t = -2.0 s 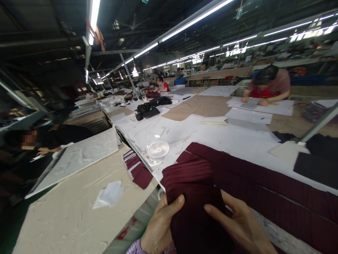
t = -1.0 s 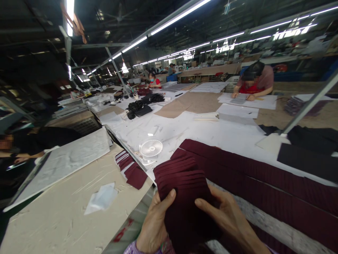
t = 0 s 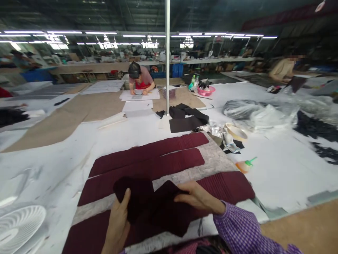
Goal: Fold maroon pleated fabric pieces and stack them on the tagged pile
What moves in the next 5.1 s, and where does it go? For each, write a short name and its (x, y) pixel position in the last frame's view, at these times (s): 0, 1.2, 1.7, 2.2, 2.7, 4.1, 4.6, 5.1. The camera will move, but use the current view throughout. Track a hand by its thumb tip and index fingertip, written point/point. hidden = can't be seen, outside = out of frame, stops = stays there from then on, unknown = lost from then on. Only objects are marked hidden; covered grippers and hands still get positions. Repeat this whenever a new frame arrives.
fanned stack of maroon fabric pieces: (170, 208) (199, 138) (199, 139) (198, 138) (198, 137) (201, 137) (202, 139) (199, 138)
fanned stack of maroon fabric pieces: (135, 198) (167, 163) (168, 163) (167, 163) (168, 163) hidden hidden (166, 164)
left hand: (134, 184)/(136, 184) (160, 159)/(160, 160) stops
right hand: (174, 201)/(181, 202) (198, 133)/(197, 133) (198, 134)/(196, 133) (197, 133)/(194, 130) (196, 131)/(195, 131) (199, 133)/(197, 133) (198, 136)/(203, 132) (201, 137)/(206, 134)

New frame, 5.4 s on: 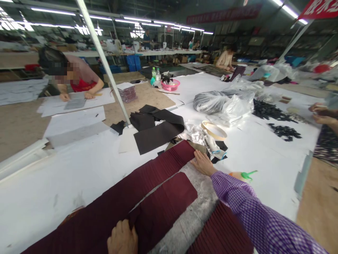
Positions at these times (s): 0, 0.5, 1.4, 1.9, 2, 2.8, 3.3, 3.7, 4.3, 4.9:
fanned stack of maroon fabric pieces: (144, 223) (143, 222) outside hidden hidden hidden hidden hidden hidden hidden
left hand: (127, 224)/(127, 226) (127, 224)/(128, 226) outside unknown
right hand: (191, 159)/(194, 151) (169, 152)/(173, 143) outside unknown

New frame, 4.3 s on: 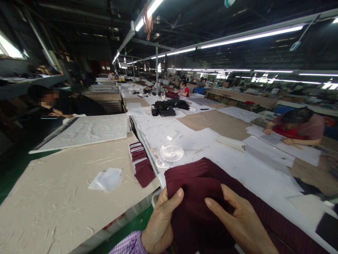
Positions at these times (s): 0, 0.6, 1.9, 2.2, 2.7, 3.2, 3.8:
fanned stack of maroon fabric pieces: (196, 206) (195, 206) (191, 202) stops
left hand: (184, 189)/(181, 175) (187, 191)/(187, 182) (185, 191)/(183, 183) (182, 190)/(183, 184) (183, 190)/(185, 183) (166, 172)/(181, 170) (178, 184)/(182, 175)
right hand: (206, 196)/(202, 189) (210, 194)/(209, 178) (201, 198)/(193, 190) (201, 198)/(195, 191) (204, 195)/(201, 181) (197, 191)/(193, 181) (197, 190)/(193, 182)

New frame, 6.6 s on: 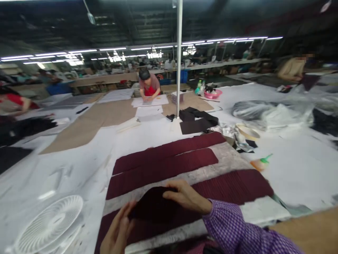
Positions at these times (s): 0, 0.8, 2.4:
fanned stack of maroon fabric pieces: (154, 206) (214, 156) (213, 149)
left hand: (125, 217)/(127, 204) (157, 166)/(148, 164) (157, 168)/(149, 163)
right hand: (163, 195)/(163, 197) (212, 150)/(211, 151) (205, 148)/(202, 145)

